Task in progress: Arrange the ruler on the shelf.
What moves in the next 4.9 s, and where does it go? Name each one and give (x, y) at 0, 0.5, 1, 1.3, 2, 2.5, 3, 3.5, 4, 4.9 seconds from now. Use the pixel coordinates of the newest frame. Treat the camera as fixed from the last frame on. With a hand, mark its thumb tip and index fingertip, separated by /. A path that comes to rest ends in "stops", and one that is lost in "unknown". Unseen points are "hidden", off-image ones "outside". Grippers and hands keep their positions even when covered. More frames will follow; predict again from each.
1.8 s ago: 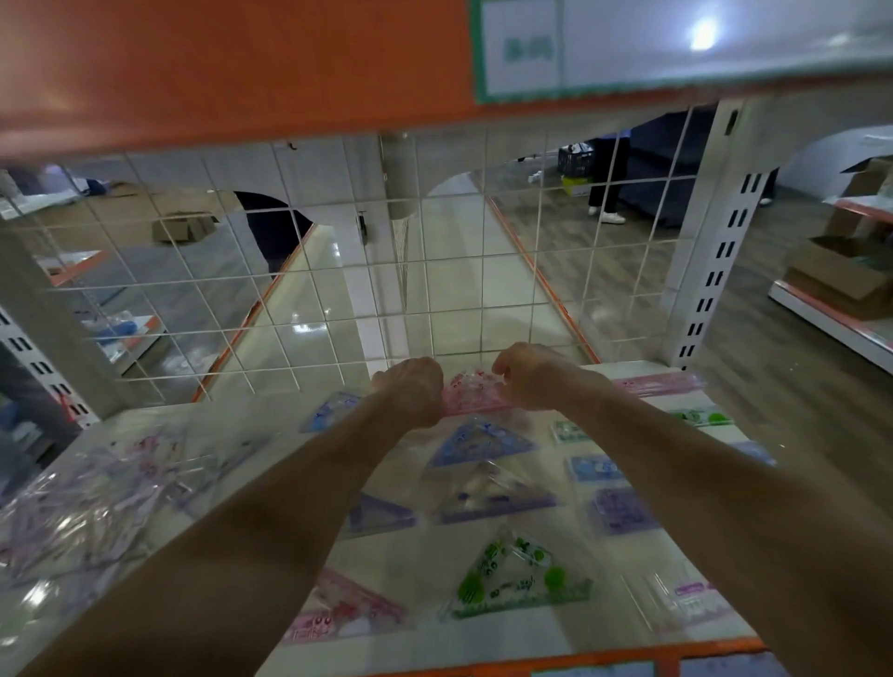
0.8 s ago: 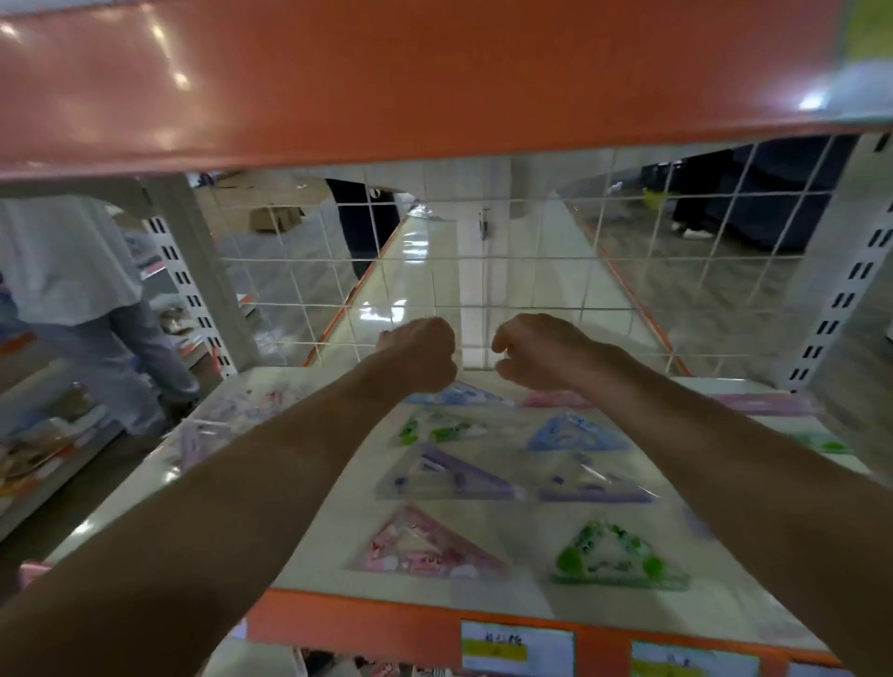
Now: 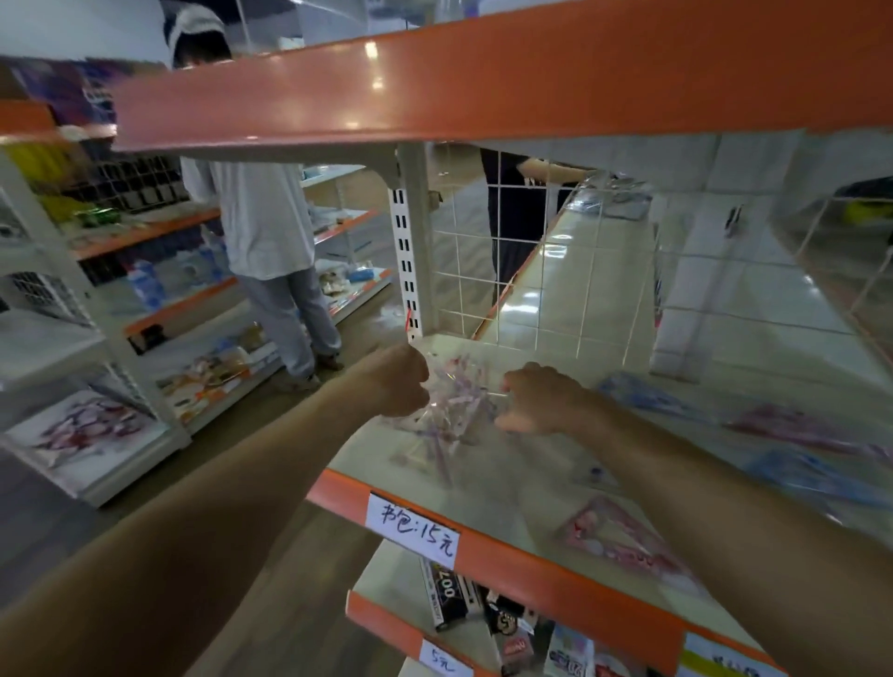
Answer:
clear purple triangle ruler in wrapper: hidden hidden (511, 421) (506, 395) (676, 348) (780, 395) (853, 436) (840, 506) (833, 522) hidden
long pink triangle ruler in wrapper: hidden hidden hidden hidden (569, 424) (569, 424) (569, 424) (569, 424) (569, 424) (538, 424)
left hand: (421, 387)/(427, 375) (440, 395)/(440, 389) (453, 400)/(453, 386) (479, 377)/(481, 383) (641, 328)/(650, 332) (740, 368)/(740, 370) (827, 446)/(810, 419) (810, 513)/(772, 480) (827, 529)/(770, 490) (520, 418)/(511, 401)
right hand: (497, 422)/(506, 386) (488, 418)/(494, 387) (489, 422)/(510, 381) (528, 374)/(515, 369) (718, 342)/(706, 331) (823, 368)/(800, 362) (884, 471)/(878, 423) (875, 539)/outside (872, 556)/(870, 536) (548, 420)/(563, 401)

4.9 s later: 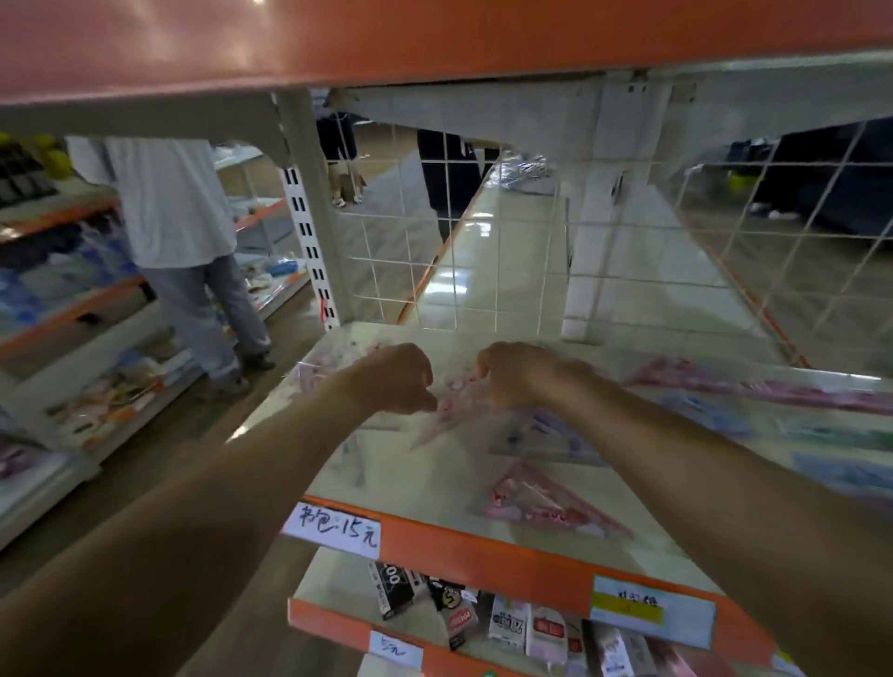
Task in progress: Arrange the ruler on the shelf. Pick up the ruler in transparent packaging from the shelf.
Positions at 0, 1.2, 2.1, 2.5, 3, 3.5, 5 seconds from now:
long pink triangle ruler in wrapper: (455, 402) (494, 330) (535, 412) (555, 471) (542, 496) (533, 498) (540, 504)
left hand: (439, 398)/(430, 382) (484, 331)/(487, 332) (514, 419)/(508, 384) (529, 472)/(514, 427) (506, 495)/(486, 484) (498, 512)/(489, 476) (432, 390)/(419, 375)
right hand: (466, 396)/(481, 376) (504, 320)/(500, 324) (555, 407)/(550, 381) (574, 492)/(559, 443) (562, 523)/(591, 520) (551, 527)/(569, 513) (446, 392)/(462, 361)

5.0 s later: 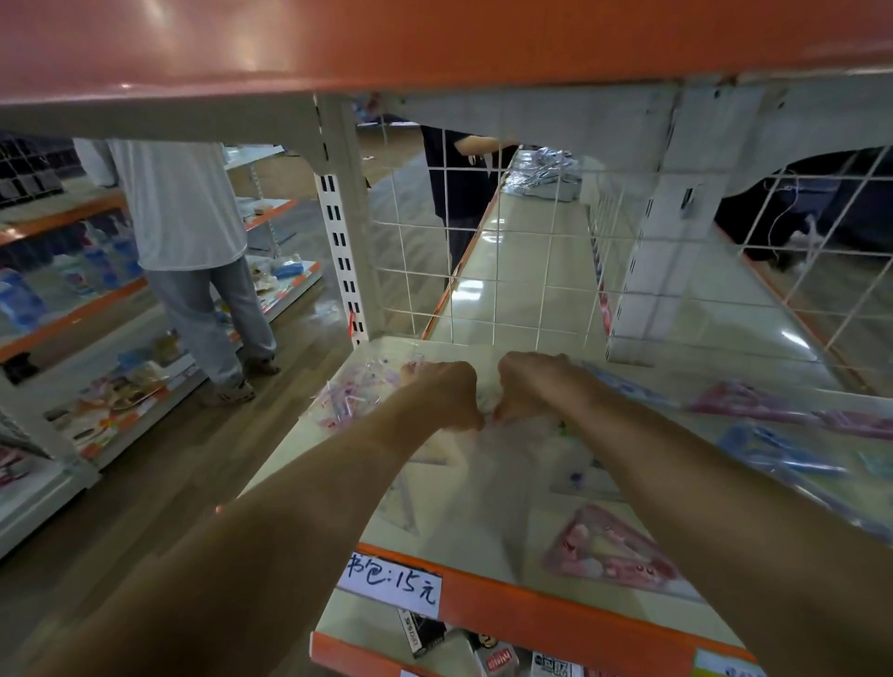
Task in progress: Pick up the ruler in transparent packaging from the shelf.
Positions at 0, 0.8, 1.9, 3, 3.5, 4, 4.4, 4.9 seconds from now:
clear purple triangle ruler in wrapper: (487, 405) (520, 351) (862, 393) outside (854, 457) (827, 490) (841, 504) (849, 517)
left hand: (477, 415)/(460, 398) (486, 354)/(493, 357) (863, 373)/(817, 396) (802, 405)/(811, 406) (775, 449)/(768, 442) (752, 487)/(725, 489) (781, 510)/(736, 489) (791, 511)/(756, 491)
right hand: (491, 418)/(506, 383) (550, 340)/(541, 337) outside/(869, 383) outside (892, 472)/(872, 439) (873, 501)/(831, 488) (840, 510)/(815, 473) (837, 512)/(812, 478)

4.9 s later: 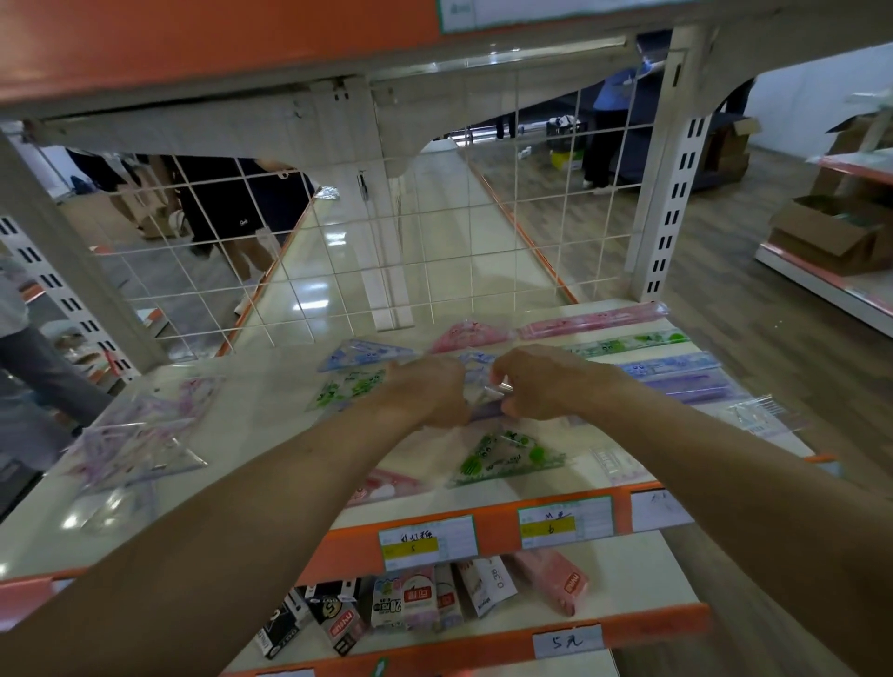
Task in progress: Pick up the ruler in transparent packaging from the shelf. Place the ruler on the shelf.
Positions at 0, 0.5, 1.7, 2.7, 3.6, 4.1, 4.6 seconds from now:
clear purple triangle ruler in wrapper: (114, 510) hidden (66, 527) (52, 422) (93, 373) (160, 349) (338, 334)
left hand: (473, 408)/(448, 401) (313, 371)/(297, 357) (80, 488)/(75, 492) (63, 388)/(55, 402) (79, 395)/(84, 375) (93, 395)/(116, 378) (305, 345)/(310, 341)
right hand: (498, 397)/(492, 379) (382, 363)/(371, 347) (90, 527)/(100, 501) (94, 406)/(101, 420) (156, 375)/(151, 355) (223, 347)/(224, 328) (376, 328)/(376, 309)

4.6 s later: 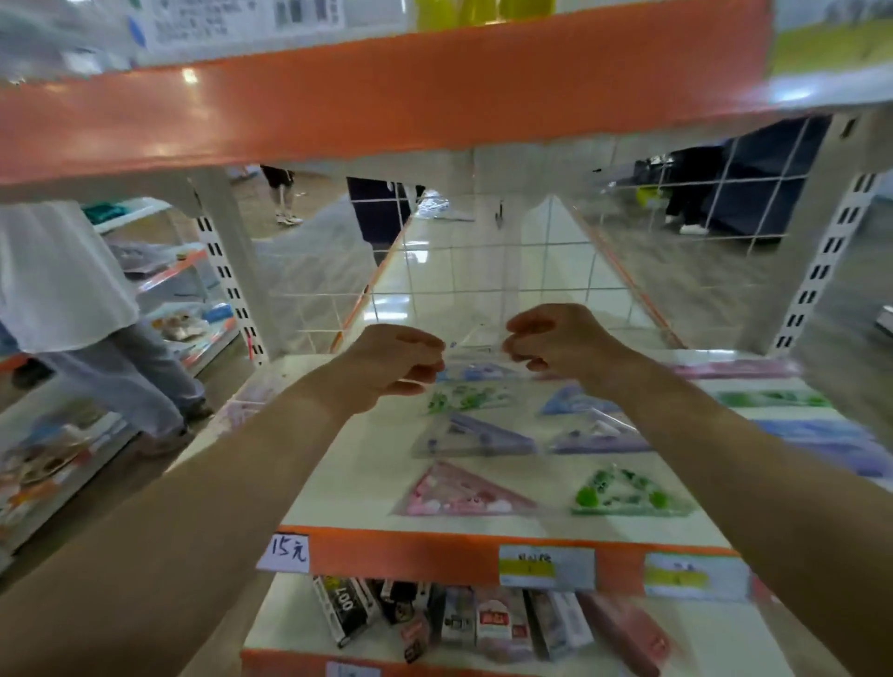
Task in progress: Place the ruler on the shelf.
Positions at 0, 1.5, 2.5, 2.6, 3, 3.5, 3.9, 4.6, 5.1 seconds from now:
clear purple triangle ruler in wrapper: (477, 349) (599, 426) hidden hidden hidden hidden hidden hidden hidden
clear purple triangle ruler in wrapper: hidden hidden hidden hidden hidden (252, 416) (250, 416) (249, 397) (362, 353)
left hand: (440, 355)/(443, 352) (574, 443)/(562, 443) (314, 401)/(308, 395) (287, 406)/(279, 400) (238, 453)/(231, 446) (240, 440)/(228, 432) (254, 423)/(235, 425) (242, 412)/(237, 416) (333, 358)/(337, 360)
right hand: (507, 348)/(507, 330) (625, 432)/(619, 414) (398, 391)/(389, 374) (371, 399)/(364, 383) (290, 444)/(300, 430) (255, 426)/(280, 399) (243, 420)/(273, 387) (262, 397)/(261, 383) (378, 332)/(375, 333)

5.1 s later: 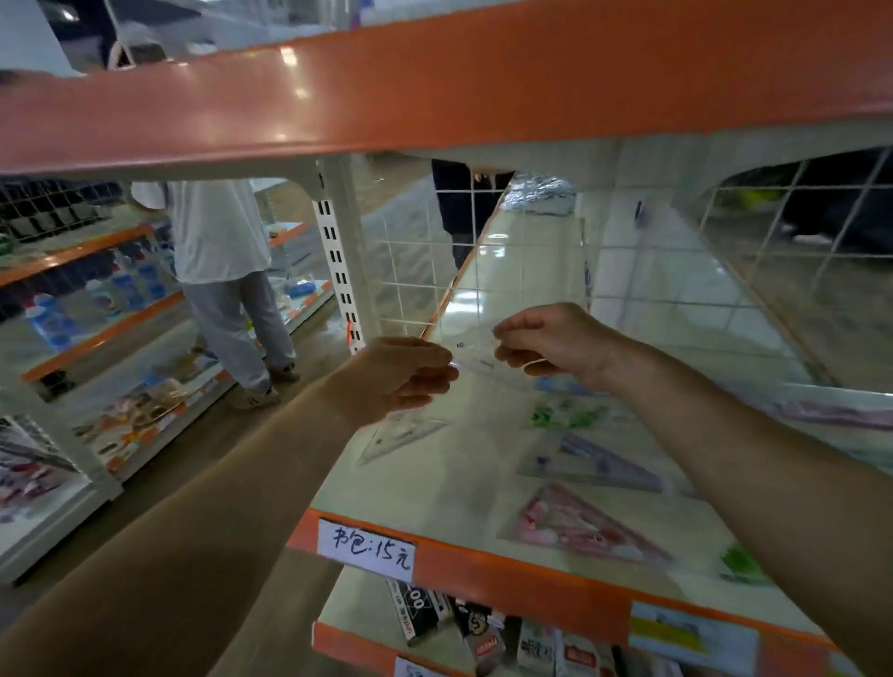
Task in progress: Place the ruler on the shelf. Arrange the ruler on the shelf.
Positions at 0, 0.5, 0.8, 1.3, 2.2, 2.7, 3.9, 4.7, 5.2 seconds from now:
clear purple triangle ruler in wrapper: (479, 356) (644, 371) (726, 382) (768, 439) (750, 479) (745, 480) hidden hidden hidden
left hand: (448, 358)/(452, 361) (609, 360)/(614, 361) (687, 386)/(685, 375) (735, 455)/(730, 418) (734, 489)/(682, 461) (714, 482)/(692, 463) (467, 358)/(464, 345) (353, 376)/(360, 365) (361, 391)/(368, 371)
right hand: (498, 335)/(492, 336) (683, 363)/(673, 364) (772, 378)/(757, 381) (828, 427)/(809, 431) (776, 518)/(779, 474) (789, 505)/(784, 480) (512, 369)/(503, 341) (399, 390)/(415, 362) (372, 418)/(398, 394)

